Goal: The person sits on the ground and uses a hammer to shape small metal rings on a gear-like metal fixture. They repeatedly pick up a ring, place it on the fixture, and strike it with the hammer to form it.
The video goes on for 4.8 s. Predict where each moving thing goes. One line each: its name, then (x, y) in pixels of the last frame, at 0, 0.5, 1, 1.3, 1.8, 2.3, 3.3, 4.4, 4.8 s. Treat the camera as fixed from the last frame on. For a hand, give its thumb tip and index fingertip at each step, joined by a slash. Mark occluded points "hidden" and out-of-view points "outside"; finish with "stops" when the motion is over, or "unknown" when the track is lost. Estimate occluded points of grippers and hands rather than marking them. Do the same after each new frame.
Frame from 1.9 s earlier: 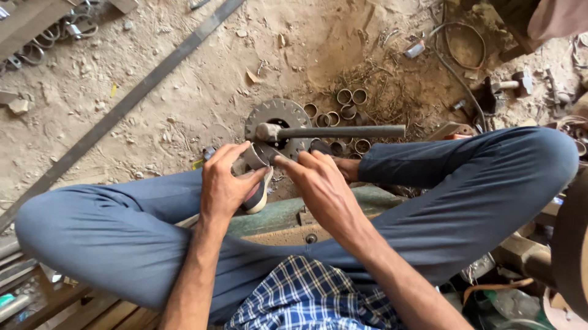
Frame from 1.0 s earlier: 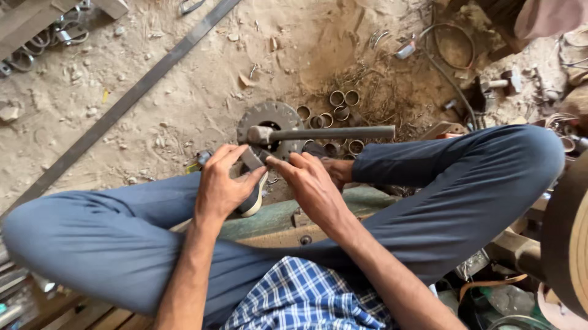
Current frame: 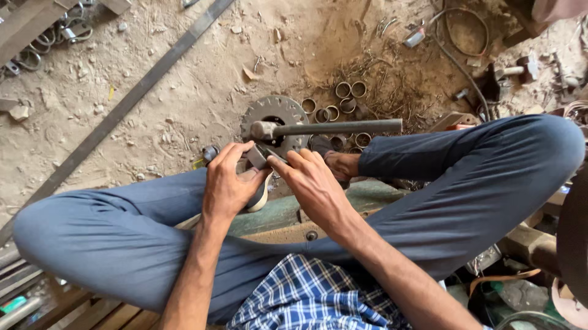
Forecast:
short metal pipe ring: (256, 157) (245, 154) (246, 152) (247, 153) (262, 158) (260, 159) (239, 152) (257, 157) (254, 161)
flat metal file: (269, 155) (287, 162) (282, 162) (280, 161) (278, 164) (275, 163) (275, 153) (275, 159) (271, 164)
left hand: (271, 167)/(252, 142) (249, 172)/(250, 133) (249, 170)/(249, 130) (252, 170)/(254, 130) (263, 173)/(273, 140) (260, 175)/(273, 142) (255, 166)/(231, 136) (268, 171)/(255, 140) (265, 177)/(253, 146)
right hand: (295, 177)/(273, 150) (299, 173)/(299, 158) (289, 169)/(288, 155) (285, 173)/(285, 154) (274, 187)/(269, 176) (279, 171)/(279, 164) (295, 166)/(291, 148) (291, 181)/(284, 153) (290, 191)/(282, 161)

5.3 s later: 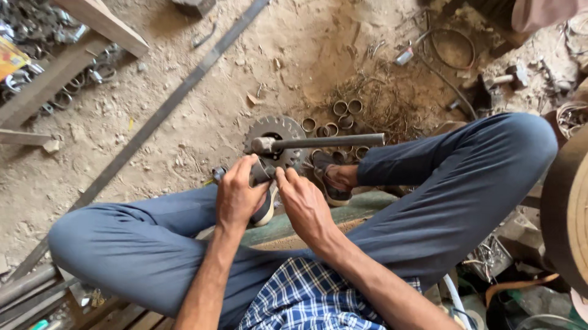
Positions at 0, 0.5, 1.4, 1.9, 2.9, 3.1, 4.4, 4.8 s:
flat metal file: (272, 171) (277, 173) (287, 172) (266, 158) (268, 161) (266, 162) (271, 154) (280, 159)
right hand: (291, 192)/(283, 165) (295, 196)/(283, 165) (292, 185)/(291, 171) (275, 163)/(271, 150) (268, 157)/(275, 145) (266, 151)/(271, 141) (272, 146)/(282, 139) (289, 161)/(298, 158)

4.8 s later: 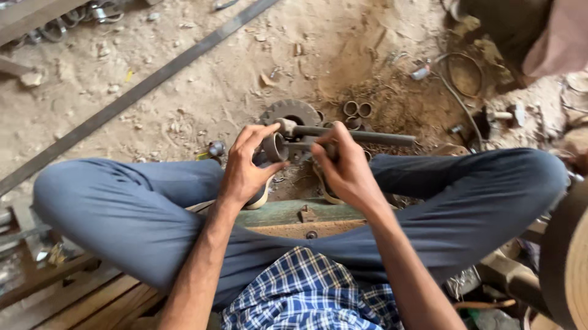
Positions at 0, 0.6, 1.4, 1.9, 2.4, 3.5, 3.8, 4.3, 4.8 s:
short metal pipe ring: (275, 148) (239, 156) (242, 151) (250, 137) (259, 151) (268, 151) stops
flat metal file: (304, 147) (316, 178) (296, 209) (305, 180) (305, 161) (301, 154) (302, 151) (293, 152) (289, 156)
left hand: (284, 166)/(276, 131) (215, 140)/(246, 145) (225, 139)/(250, 137) (253, 137)/(255, 120) (275, 160)/(257, 136) (281, 165)/(261, 144) (282, 165)/(263, 143) (277, 161)/(259, 140) (276, 161)/(260, 139)
right hand: (314, 150)/(323, 149) (310, 183)/(314, 142) (289, 212)/(281, 193) (307, 187)/(305, 176) (309, 167)/(308, 151) (308, 169)/(309, 154) (308, 162)/(308, 148) (300, 162)/(300, 148) (298, 166)/(296, 154)

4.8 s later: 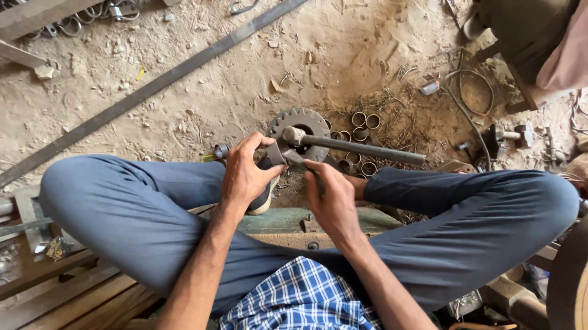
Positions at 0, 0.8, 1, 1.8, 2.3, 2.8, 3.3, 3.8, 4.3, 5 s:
short metal pipe ring: (274, 154) (275, 151) (280, 149) (296, 159) (311, 177) (311, 173) (313, 172) (313, 180) (315, 180) (318, 184)
flat metal file: (300, 162) (318, 159) (318, 165) (336, 174) (330, 172) stops
left hand: (284, 165)/(270, 142) (283, 163)/(274, 133) (290, 163)/(277, 132) (300, 182)/(299, 143) (313, 195)/(317, 162) (314, 191)/(315, 157) (315, 191)/(316, 155) (316, 196)/(318, 160) (317, 200)/(317, 164) (317, 201)/(326, 171)
right hand: (307, 173)/(307, 161) (329, 168)/(327, 157) (318, 171)/(328, 156) (315, 172)/(317, 166) (319, 177)/(316, 172) (322, 176)/(317, 172) (322, 172)/(317, 172) (322, 176)/(322, 175) (315, 179)/(317, 174) (321, 181)/(322, 169)

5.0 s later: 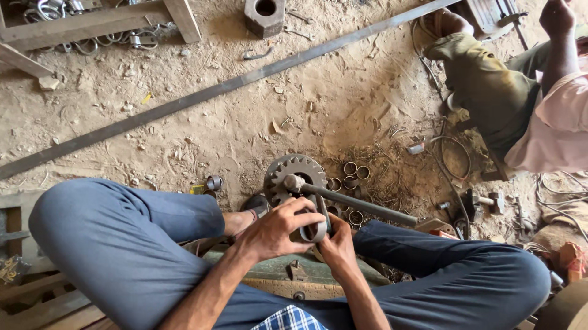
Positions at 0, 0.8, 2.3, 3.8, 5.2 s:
short metal pipe ring: (312, 229) (284, 190) (283, 204) (283, 198) (282, 198)
flat metal file: (323, 214) (330, 225) (298, 205) (315, 216) (301, 202)
left hand: (311, 247)/(323, 219) (293, 205)/(285, 162) (285, 203)/(281, 191) (289, 211)/(282, 185) (287, 209)/(282, 186)
right hand: (314, 226)/(315, 214) (313, 233)/(319, 232) (300, 222)/(301, 205) (319, 234)/(319, 213) (306, 220)/(307, 200)

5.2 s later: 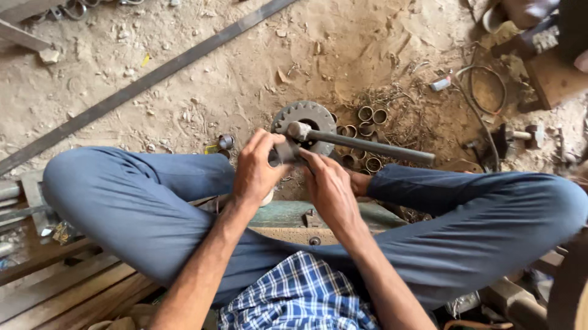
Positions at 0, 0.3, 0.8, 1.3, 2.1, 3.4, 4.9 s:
flat metal file: (299, 154) (297, 155) (323, 170) (311, 161) (292, 153) (287, 156) (298, 157)
left hand: (289, 164)/(281, 140) (291, 166)/(279, 141) (290, 166)/(283, 140) (288, 167)/(282, 145) (286, 166)/(275, 144) (284, 171)/(273, 148) (288, 168)/(280, 139)
right hand: (306, 173)/(304, 151) (308, 176)/(306, 153) (326, 183)/(327, 163) (317, 179)/(316, 160) (302, 171)/(301, 149) (300, 170)/(301, 153) (304, 166)/(303, 148)

